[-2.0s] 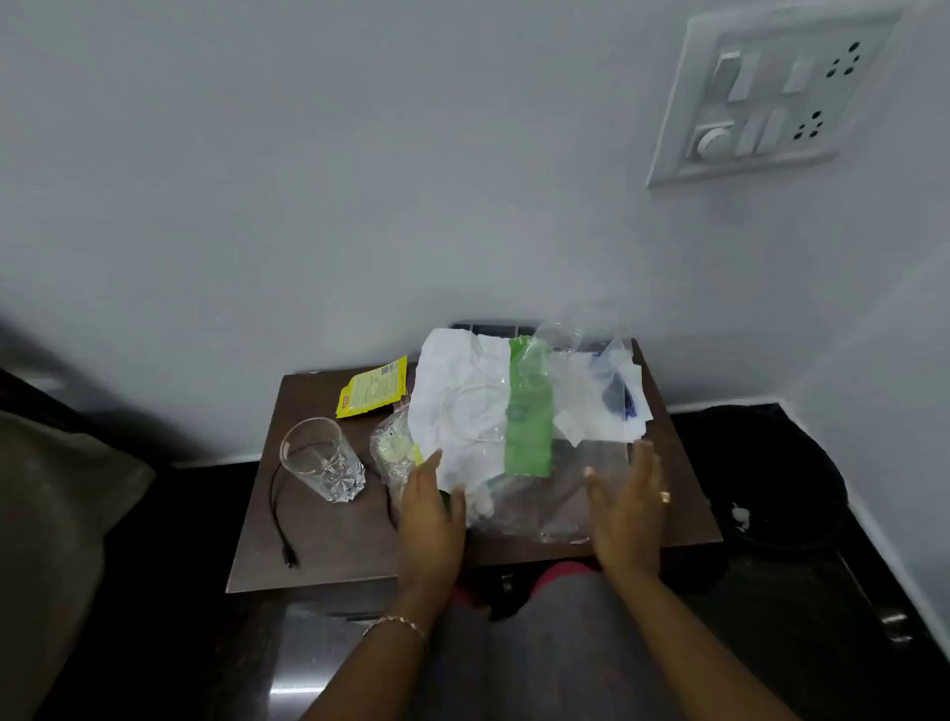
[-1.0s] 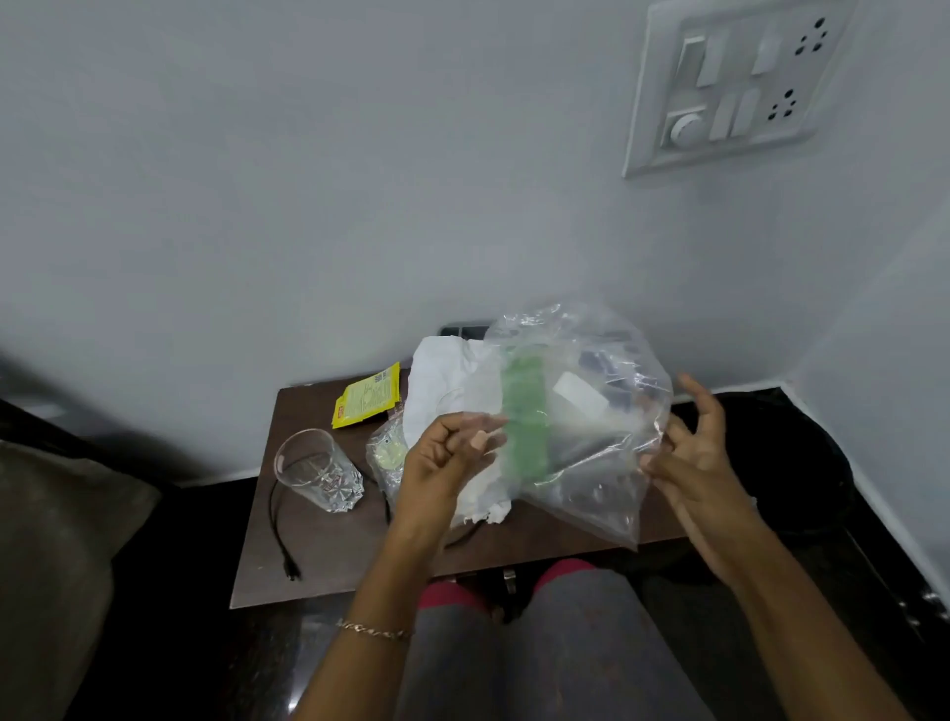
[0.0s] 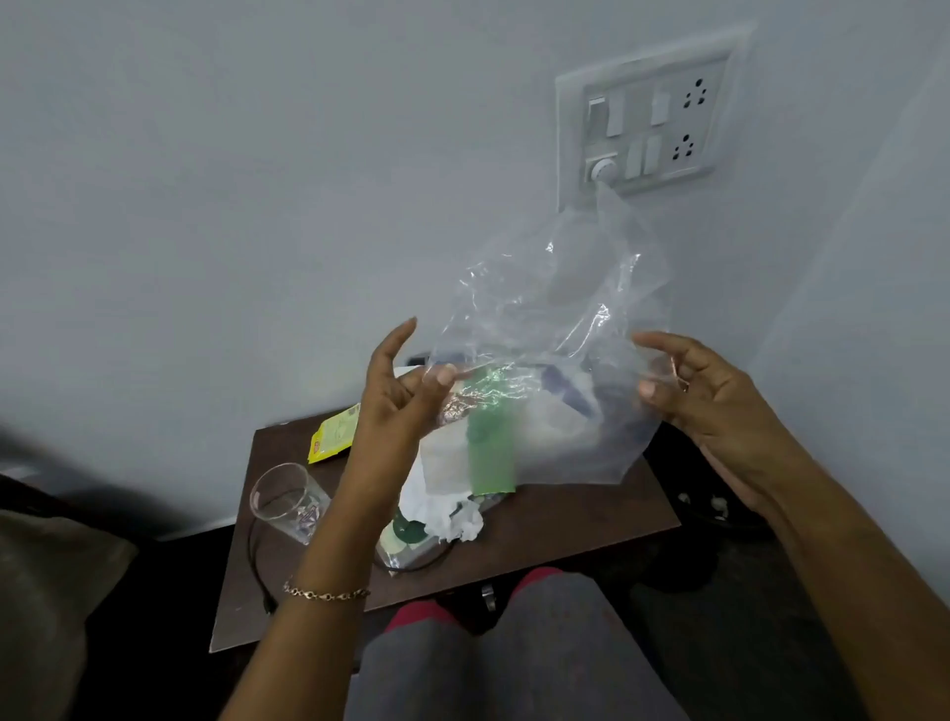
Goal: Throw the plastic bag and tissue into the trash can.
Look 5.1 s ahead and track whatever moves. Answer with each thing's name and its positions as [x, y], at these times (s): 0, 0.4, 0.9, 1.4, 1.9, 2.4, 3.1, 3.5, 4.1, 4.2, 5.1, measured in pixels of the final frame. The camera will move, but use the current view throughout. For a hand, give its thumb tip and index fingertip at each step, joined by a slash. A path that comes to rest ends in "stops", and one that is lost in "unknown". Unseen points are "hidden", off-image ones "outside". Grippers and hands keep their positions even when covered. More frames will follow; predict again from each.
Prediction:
clear plastic bag: [549, 349] [606, 404] [700, 435] [779, 448] [706, 483] [729, 506] stops
green and white paper bag: [462, 449] [462, 449] [462, 449] [462, 449] [462, 449] [462, 449] [462, 431] [502, 475] [714, 441] [736, 441] [709, 478]
left hand: [459, 369]/[421, 320] [540, 397]/[534, 343] [644, 348]/[639, 358] [740, 415]/[719, 406] [666, 410]/[665, 385] [470, 422]/[444, 407] [390, 444]/[377, 424] [393, 449]/[422, 424] [643, 421]/[650, 394] [668, 424]/[673, 398] [467, 439]/[464, 411]
right hand: [636, 387]/[626, 343] [686, 387]/[675, 369] [751, 417]/[769, 379] [843, 440]/[891, 424] [743, 476]/[771, 464] [641, 415]/[648, 404] [518, 442]/[514, 426] [599, 455]/[579, 462] [786, 455]/[801, 426] [804, 457]/[821, 432] [685, 429]/[686, 424]

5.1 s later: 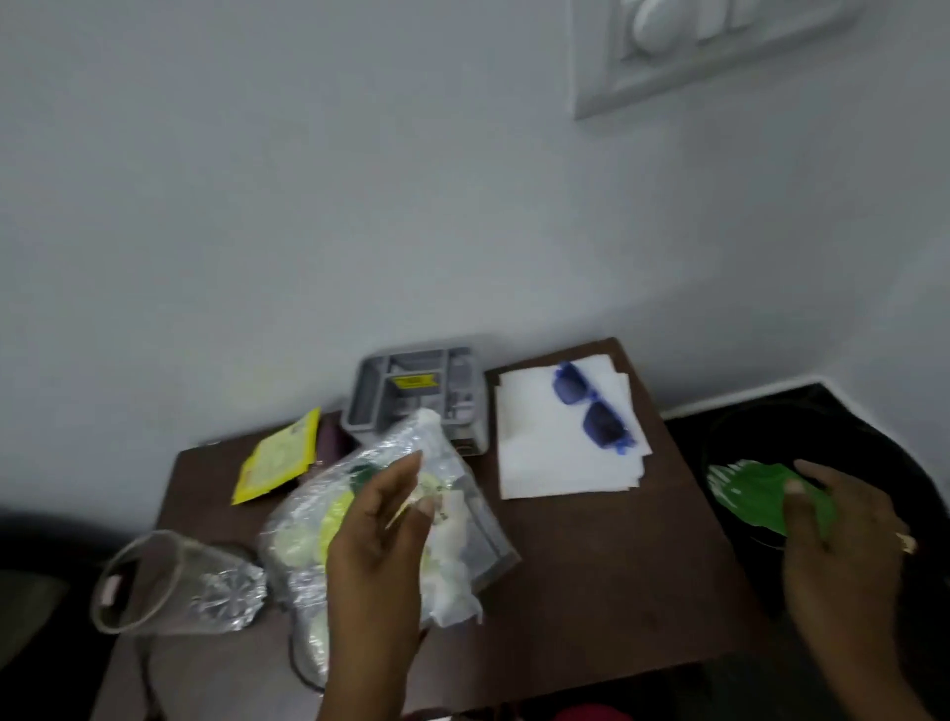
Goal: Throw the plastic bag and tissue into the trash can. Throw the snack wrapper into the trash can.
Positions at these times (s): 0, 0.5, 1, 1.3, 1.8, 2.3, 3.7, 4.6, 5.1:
clear Premia wrapper with yellow and green circles: [364, 523] [378, 544] [387, 529] [330, 514] [368, 465] [774, 451] [816, 523] stops
yellow snack packet: [278, 458] [278, 458] [278, 458] [278, 458] [278, 458] [278, 458] [278, 458] [248, 453] [464, 464]
larger crumpled white tissue: [450, 572] [445, 585] [424, 588] [504, 567] [484, 562] stops
left hand: [429, 501]/[421, 460] [343, 628]/[306, 597] [331, 619]/[310, 586] [250, 616]/[222, 564] [199, 631]/[154, 560] [663, 497]/[676, 439] [392, 550]/[377, 518] [258, 461]/[242, 467] [391, 466]/[396, 450]
right hand: [797, 482]/[792, 468] [428, 574]/[449, 539] [455, 573]/[428, 581] [535, 564]/[512, 561] [541, 485]/[500, 480] outside [773, 484]/[732, 469] [262, 451]/[276, 447] [473, 478]/[466, 476]

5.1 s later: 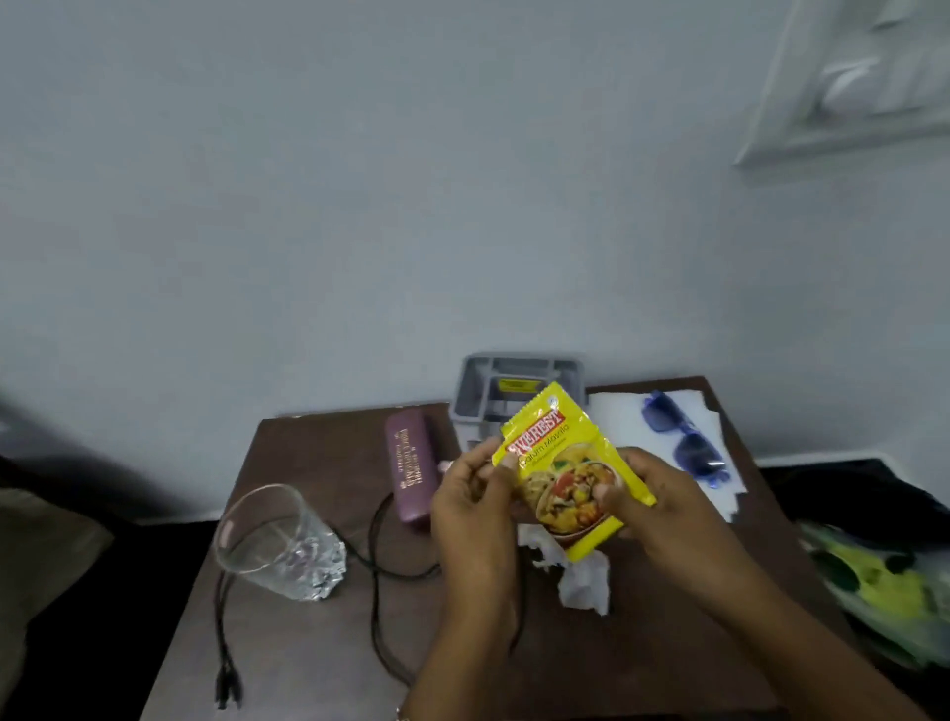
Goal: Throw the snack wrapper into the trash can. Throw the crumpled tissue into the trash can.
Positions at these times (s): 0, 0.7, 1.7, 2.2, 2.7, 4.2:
yellow snack packet: [567, 470] outside [842, 542] stops
larger crumpled white tissue: [576, 574] [576, 574] [576, 574] [576, 574] hidden [715, 528]
smaller crumpled white tissue: [456, 485] [456, 485] [456, 485] [457, 482] [506, 551] [695, 517]
left hand: [507, 458]/[510, 444] [923, 549]/[896, 512] [484, 536]/[480, 507] [430, 543]/[426, 521] [506, 559]/[512, 535] [743, 529]/[750, 518]
right hand: [590, 481]/[586, 477] outside [633, 561]/[638, 538] [461, 491]/[452, 483] [503, 562]/[498, 544] [754, 538]/[741, 501]

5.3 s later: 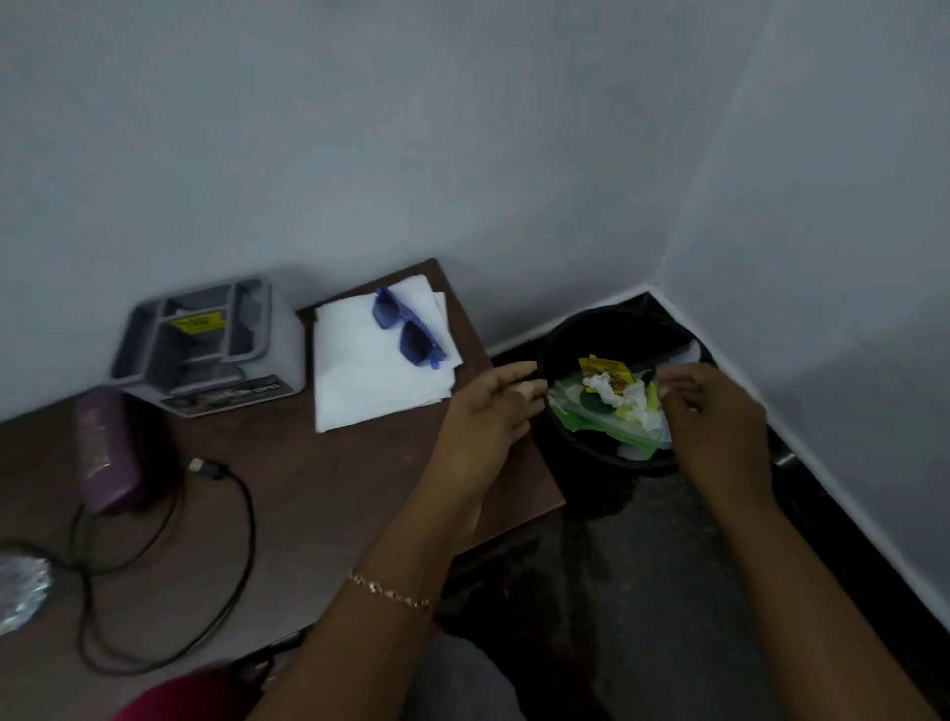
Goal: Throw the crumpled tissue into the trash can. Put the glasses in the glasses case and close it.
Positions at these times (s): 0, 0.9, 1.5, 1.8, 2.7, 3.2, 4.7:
purple glasses case: [111, 450] [111, 450] [111, 450] [111, 450] [119, 457] [134, 472] [232, 552]
black data cable: [104, 569] [104, 569] [104, 569] [100, 563] [80, 591] [73, 548] [52, 543]
left hand: [526, 388]/[541, 364] [117, 382]/[145, 364] [100, 504]/[96, 466] [160, 560]/[160, 533] [166, 636]/[159, 611] [162, 576]/[141, 582] [168, 625]/[147, 550]
right hand: [669, 387]/[653, 375] [267, 335]/[267, 345] [243, 437]/[254, 413] [179, 554]/[180, 504] [86, 534]/[111, 480] [116, 527]/[133, 487] [239, 597]/[265, 581]

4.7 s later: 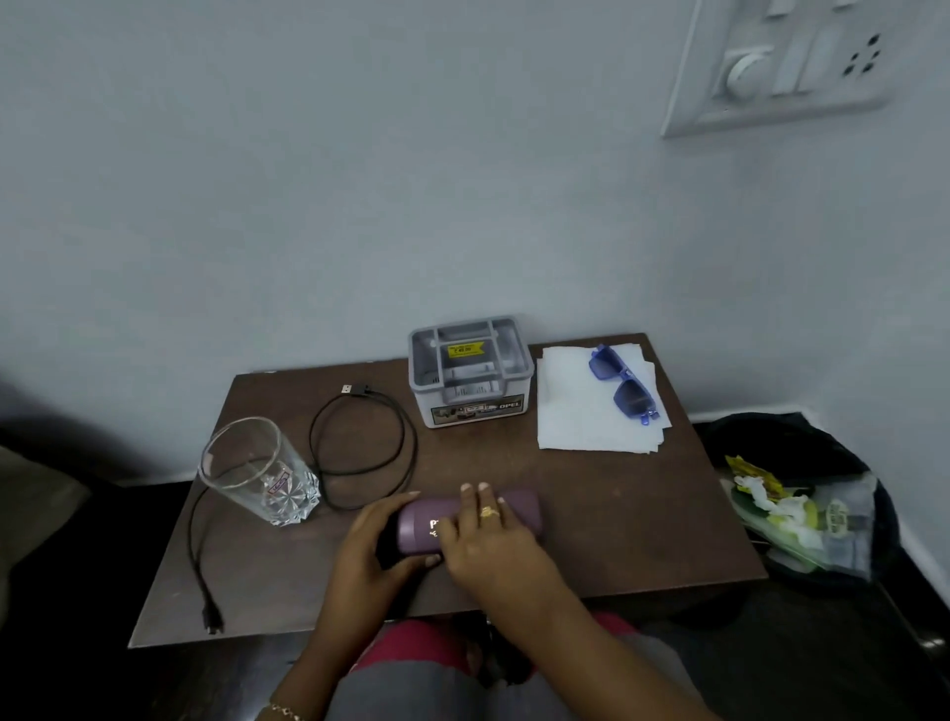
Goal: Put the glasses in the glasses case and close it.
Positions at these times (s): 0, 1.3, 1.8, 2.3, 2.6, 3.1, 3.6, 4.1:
purple glasses case: [468, 522] [459, 515] [474, 516] [472, 503] [495, 470] stops
blue sunglasses: [623, 384] [623, 384] [623, 384] [623, 384] [623, 384] [625, 384] [630, 378] [558, 430]
left hand: [441, 560]/[425, 497] [417, 563]/[399, 489] [444, 566]/[420, 482] [461, 536]/[395, 462] [445, 463]/[420, 411] [590, 362]/[593, 344] [591, 347]/[594, 328] [504, 413]/[508, 389]
right hand: [466, 561]/[479, 557] [517, 515]/[508, 481] [530, 469]/[530, 462] [525, 492]/[536, 468] [592, 445]/[602, 427] [663, 424]/[665, 402] [672, 412]/[667, 395] [619, 456]/[616, 435]

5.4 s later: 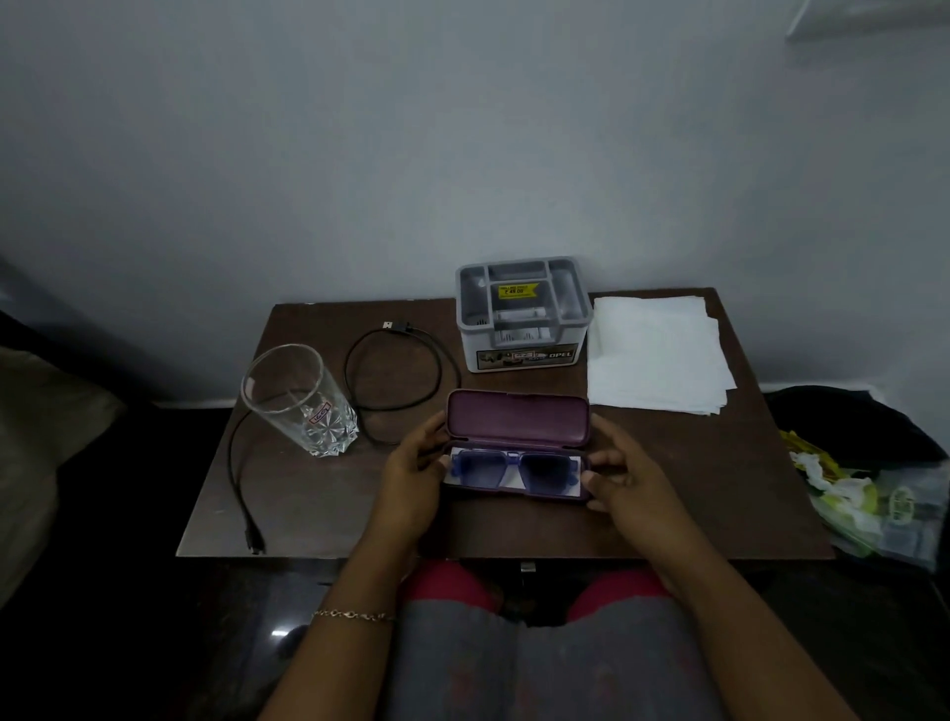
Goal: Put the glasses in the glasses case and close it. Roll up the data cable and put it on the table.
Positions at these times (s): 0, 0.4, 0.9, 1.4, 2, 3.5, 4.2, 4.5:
purple glasses case: [517, 447] [516, 457] [514, 459] [524, 451] [292, 291] [340, 338] stops
black data cable: [365, 409] [365, 409] [365, 409] [365, 409] [365, 409] [365, 409] [403, 442] [439, 451]
clear drinking glass: [300, 400] [300, 400] [300, 400] [300, 400] [300, 400] [300, 400] [292, 404] [258, 368]
left hand: [442, 463]/[450, 412] [435, 445]/[449, 431] [462, 457]/[451, 432] [469, 449]/[454, 417] [237, 295]/[233, 280] [285, 438]/[249, 386] [336, 439]/[290, 388] [302, 398]/[252, 355]
right hand: [585, 470]/[581, 412] [585, 467]/[584, 452] [575, 472]/[585, 451] [590, 468]/[598, 448] [375, 288]/[353, 290] [400, 495]/[398, 441] [505, 529]/[485, 517] [571, 512]/[540, 512]

